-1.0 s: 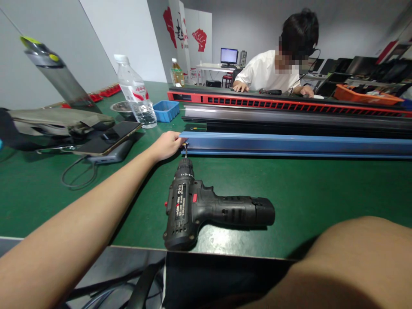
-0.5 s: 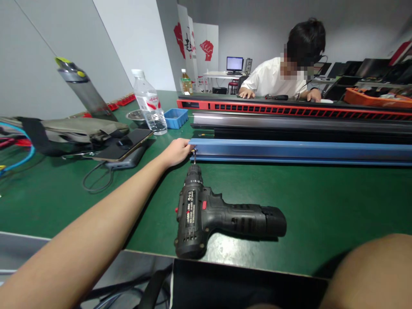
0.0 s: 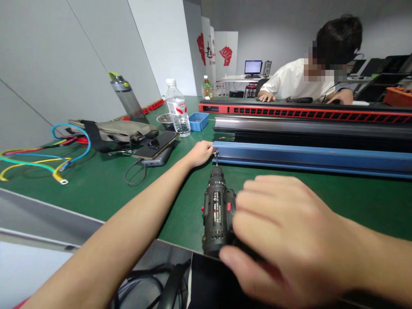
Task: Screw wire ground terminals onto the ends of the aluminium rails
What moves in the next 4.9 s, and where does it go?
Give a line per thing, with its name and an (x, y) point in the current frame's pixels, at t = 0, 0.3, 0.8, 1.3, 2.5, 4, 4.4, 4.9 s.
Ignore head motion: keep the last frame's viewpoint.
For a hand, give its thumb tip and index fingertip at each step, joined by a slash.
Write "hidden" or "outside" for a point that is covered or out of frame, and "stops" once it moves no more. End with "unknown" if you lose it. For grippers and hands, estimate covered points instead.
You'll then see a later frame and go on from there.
right hand: (217, 253)/(238, 225) (235, 239)/(242, 207) (242, 235)/(246, 221) (242, 235)/(248, 222) (239, 235)/(245, 219) stops

